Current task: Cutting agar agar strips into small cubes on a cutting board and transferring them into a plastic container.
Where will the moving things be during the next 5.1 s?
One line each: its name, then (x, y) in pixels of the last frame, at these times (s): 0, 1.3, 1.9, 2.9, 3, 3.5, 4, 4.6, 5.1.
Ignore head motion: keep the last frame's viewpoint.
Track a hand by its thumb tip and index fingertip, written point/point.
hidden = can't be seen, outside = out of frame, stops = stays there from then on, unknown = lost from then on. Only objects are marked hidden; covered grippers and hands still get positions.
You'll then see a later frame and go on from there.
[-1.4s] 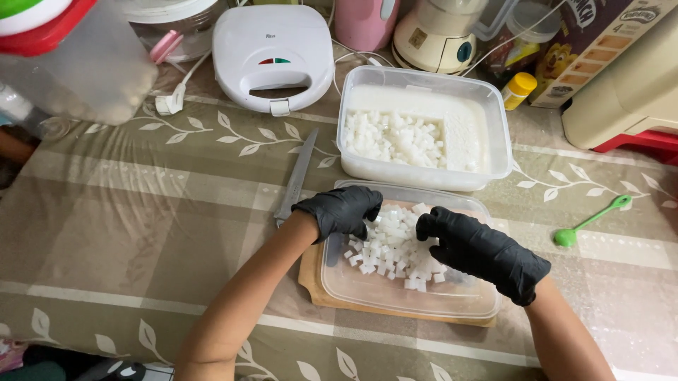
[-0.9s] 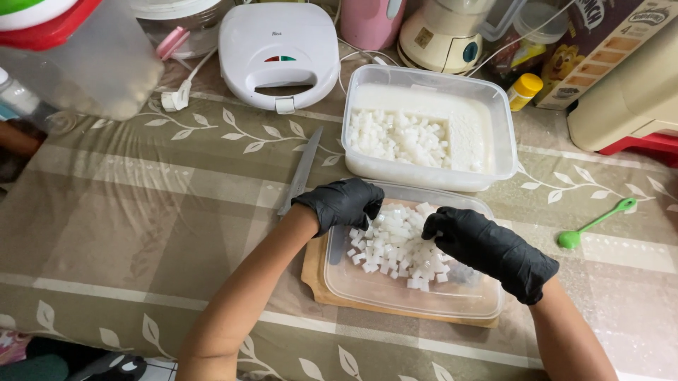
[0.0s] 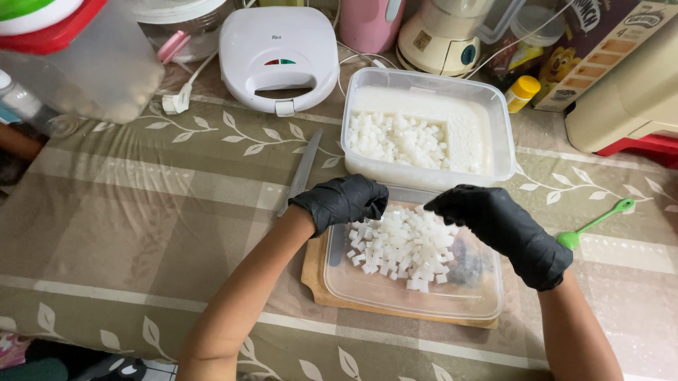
left hand: (389, 215)/(390, 209) (386, 153)/(399, 126) (360, 220)/(368, 210) (387, 167)/(390, 139) (383, 154)/(387, 134) (396, 157)/(399, 138) (389, 229)/(401, 193) (395, 227)/(405, 192) (394, 219)/(402, 202)
right hand: (444, 209)/(433, 205) (409, 202)/(401, 186) (396, 235)/(386, 230) (424, 203)/(420, 186) (430, 193)/(429, 180) (443, 166)/(446, 138) (453, 233)/(442, 209) (438, 232)/(431, 210) (436, 231)/(430, 209)

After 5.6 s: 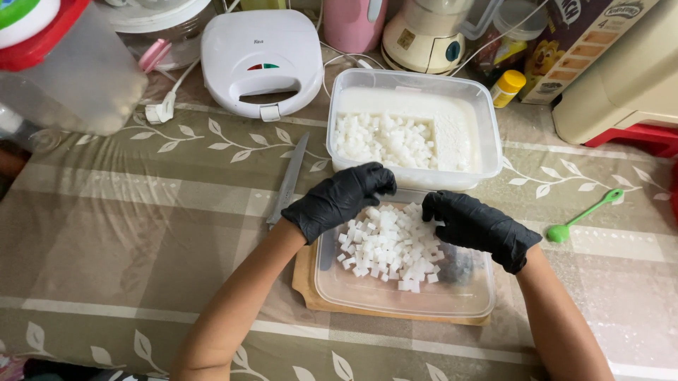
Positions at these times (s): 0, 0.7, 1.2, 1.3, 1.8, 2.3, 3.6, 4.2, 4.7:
left hand: (390, 204)/(400, 180) (361, 153)/(376, 139) (373, 201)/(378, 181) (364, 208)/(369, 186) (359, 213)/(363, 202) (371, 207)/(371, 189) (379, 216)/(388, 195) (380, 211)/(388, 195) (373, 165)/(377, 152)
right hand: (428, 230)/(419, 209) (438, 207)/(431, 189) (441, 159)/(446, 135) (439, 174)/(440, 155) (441, 234)/(440, 218) (440, 228)/(432, 213) (437, 206)/(424, 191) (442, 223)/(435, 207) (449, 228)/(443, 214)

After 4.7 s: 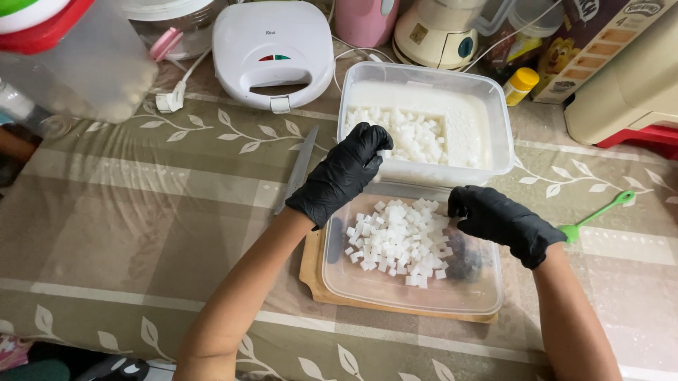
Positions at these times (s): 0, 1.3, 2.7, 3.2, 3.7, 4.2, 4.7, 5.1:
left hand: (383, 158)/(388, 146) (363, 178)/(355, 167) (343, 178)/(337, 167) (352, 186)/(350, 156) (352, 190)/(352, 152) (369, 219)/(367, 182) (401, 224)/(404, 186) (406, 225)/(411, 188)
right hand: (457, 225)/(451, 211) (388, 192)/(390, 183) (386, 189)/(374, 183) (358, 138)/(355, 130) (397, 133)/(388, 121) (428, 141)/(416, 132) (435, 207)/(426, 194) (416, 230)/(406, 208)

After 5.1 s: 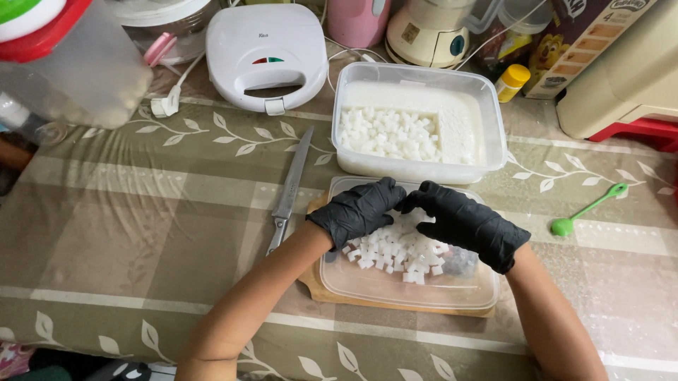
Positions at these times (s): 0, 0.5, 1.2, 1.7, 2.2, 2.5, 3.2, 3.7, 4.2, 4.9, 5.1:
left hand: (402, 221)/(406, 185) (400, 223)/(399, 202) (392, 216)/(394, 198) (394, 205)/(398, 192) (390, 161)/(392, 149) (376, 145)/(381, 120) (387, 213)/(393, 194) (399, 214)/(402, 193) (397, 208)/(404, 182) (378, 147)/(373, 142) (372, 136)/(371, 125)
right hand: (411, 225)/(401, 205) (408, 221)/(401, 204) (409, 218)/(404, 204) (421, 209)/(412, 197) (437, 160)/(438, 145) (436, 143)/(442, 130) (426, 212)/(416, 199) (403, 220)/(407, 205) (415, 210)/(412, 201) (441, 148)/(443, 129) (436, 169)/(433, 152)

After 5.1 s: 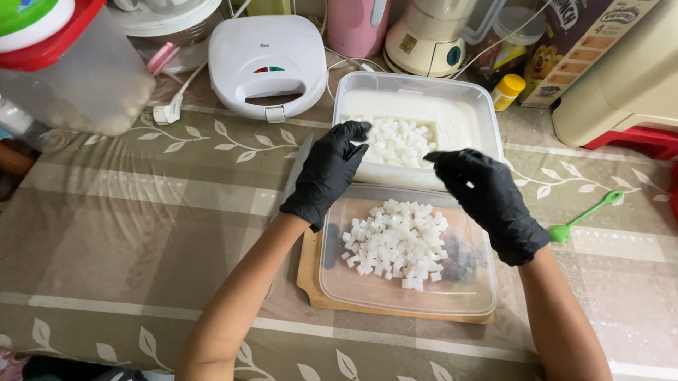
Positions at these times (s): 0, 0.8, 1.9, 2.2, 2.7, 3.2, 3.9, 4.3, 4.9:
left hand: (371, 143)/(370, 133) (387, 218)/(391, 203) (370, 149)/(374, 116) (390, 180)/(399, 162) (389, 213)/(397, 186) (395, 214)/(400, 184) (393, 204)/(397, 174) (386, 174)/(390, 154) (381, 205)/(389, 176)
right hand: (433, 175)/(430, 159) (422, 226)/(420, 213) (433, 176)/(435, 160) (434, 157)/(435, 139) (414, 231)/(410, 211) (411, 222)/(407, 211) (425, 182)/(424, 170) (432, 167)/(424, 143) (400, 215)/(391, 201)

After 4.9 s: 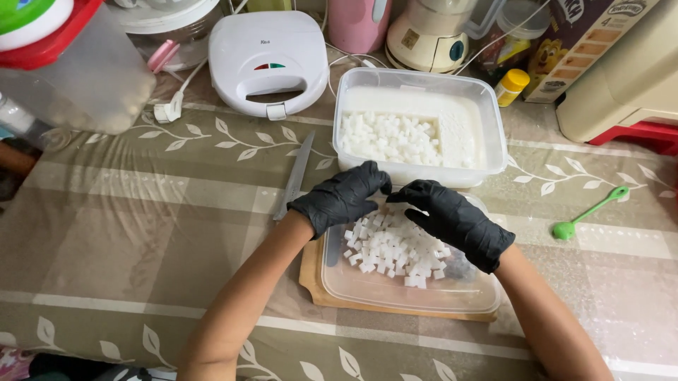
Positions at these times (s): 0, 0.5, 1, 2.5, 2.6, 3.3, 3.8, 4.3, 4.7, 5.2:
left hand: (383, 202)/(391, 173) (378, 212)/(385, 195) (382, 211)/(382, 197) (371, 212)/(380, 195) (373, 213)/(379, 202) (379, 192)/(390, 171) (371, 152)/(376, 139) (391, 194)/(392, 164) (365, 255)/(365, 198) (383, 259)/(370, 206)
right hand: (402, 212)/(393, 198) (398, 214)/(396, 206) (412, 197)/(411, 189) (422, 228)/(411, 203) (418, 225)/(408, 201) (418, 210)/(410, 198) (421, 209)/(415, 200) (437, 161)/(434, 144) (449, 239)/(445, 187) (433, 258)/(432, 214)

